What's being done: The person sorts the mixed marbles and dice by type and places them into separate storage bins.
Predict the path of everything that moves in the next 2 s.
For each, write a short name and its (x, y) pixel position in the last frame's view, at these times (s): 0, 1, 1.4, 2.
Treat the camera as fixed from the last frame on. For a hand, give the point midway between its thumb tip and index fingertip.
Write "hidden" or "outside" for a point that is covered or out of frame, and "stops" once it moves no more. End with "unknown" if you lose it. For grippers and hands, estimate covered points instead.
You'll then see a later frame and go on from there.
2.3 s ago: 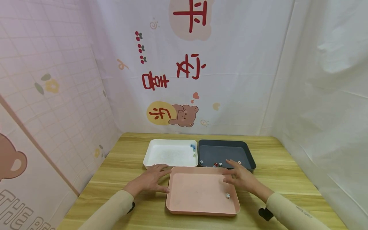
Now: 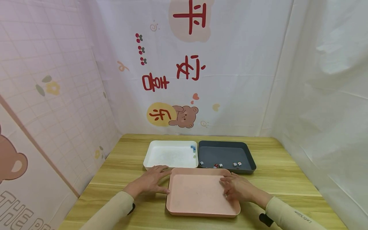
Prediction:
white die: hidden (223, 178) (227, 167) (232, 161)
right hand: (227, 199) (225, 180) (229, 169) (232, 163)

